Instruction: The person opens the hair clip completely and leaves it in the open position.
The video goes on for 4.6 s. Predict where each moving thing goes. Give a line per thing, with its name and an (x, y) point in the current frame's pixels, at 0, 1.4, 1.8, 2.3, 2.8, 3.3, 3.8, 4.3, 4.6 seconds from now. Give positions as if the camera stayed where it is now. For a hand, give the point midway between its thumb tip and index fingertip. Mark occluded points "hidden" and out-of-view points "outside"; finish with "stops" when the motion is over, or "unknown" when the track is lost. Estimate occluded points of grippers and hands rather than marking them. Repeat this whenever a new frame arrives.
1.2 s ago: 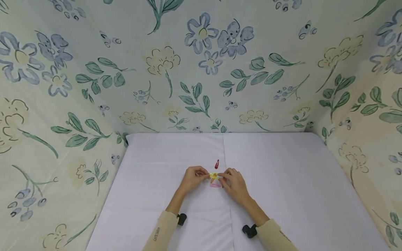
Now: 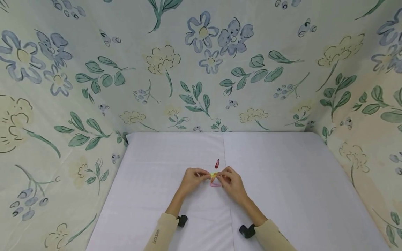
yellow hair clip: (213, 175) (213, 175) (213, 174) (212, 173) (208, 166) (208, 161) stops
left hand: (214, 177) (213, 174) (213, 174) (212, 174) (208, 167) (207, 161) (207, 160) (205, 160) (206, 166)

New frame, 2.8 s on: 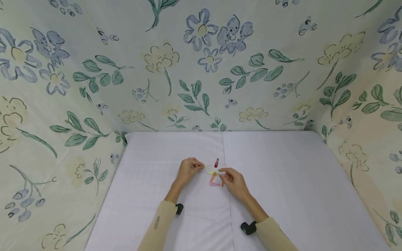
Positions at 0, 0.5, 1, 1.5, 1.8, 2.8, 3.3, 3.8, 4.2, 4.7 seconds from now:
left hand: (207, 167) (206, 160) (206, 159) (204, 159) (206, 165) (215, 180) (214, 181) (214, 181) (214, 181) (212, 178)

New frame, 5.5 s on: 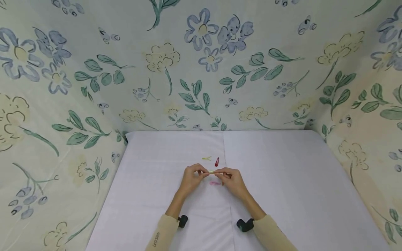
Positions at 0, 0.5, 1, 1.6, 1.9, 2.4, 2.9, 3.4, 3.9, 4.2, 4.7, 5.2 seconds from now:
orange hair clip: (212, 173) (211, 173) (210, 172) (209, 171) (209, 171) (209, 169) (209, 169) (207, 166) stops
left hand: (212, 174) (212, 174) (211, 174) (210, 173) (210, 173) (209, 170) (209, 169) (207, 165) (206, 163) (205, 163) (205, 164) (202, 167)
right hand: (218, 174) (218, 173) (217, 173) (217, 172) (216, 172) (216, 170) (216, 171) (215, 167) (214, 165) (213, 164) (214, 164) (225, 166)

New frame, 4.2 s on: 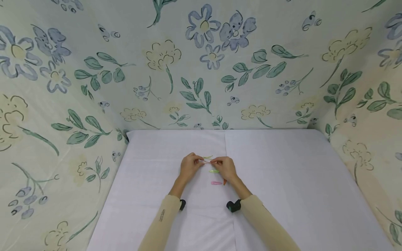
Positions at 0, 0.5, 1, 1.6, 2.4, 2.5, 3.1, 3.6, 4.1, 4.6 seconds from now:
left hand: (207, 162) (207, 163) (203, 166) (213, 173) stops
right hand: (214, 163) (215, 164) (227, 165) (230, 172) (222, 173) (221, 174) stops

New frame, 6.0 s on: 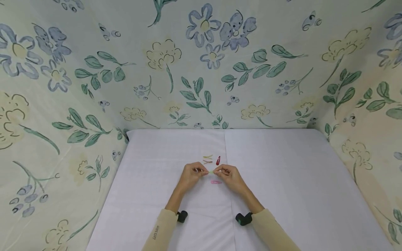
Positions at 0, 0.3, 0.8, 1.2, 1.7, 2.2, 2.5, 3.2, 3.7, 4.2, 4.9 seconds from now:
light green hair clip: (211, 173) (211, 174) (209, 172) (209, 171) (209, 168) stops
left hand: (212, 173) (211, 174) (209, 172) (209, 171) (208, 169) (207, 167) (207, 167) (207, 168) (205, 170) (209, 177) (216, 182)
right hand: (218, 173) (218, 175) (216, 173) (216, 172) (215, 170) (215, 167) (215, 166) (215, 167) (217, 166) (224, 169) (225, 178)

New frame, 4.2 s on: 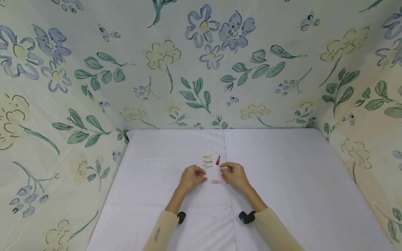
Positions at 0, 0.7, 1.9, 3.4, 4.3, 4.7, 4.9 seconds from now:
pink hair clip: (216, 182) (216, 182) (213, 182) (209, 171) stops
left hand: (209, 177) (216, 182) (212, 183) (209, 172) stops
right hand: (224, 169) (225, 178) (220, 183) (215, 172) stops

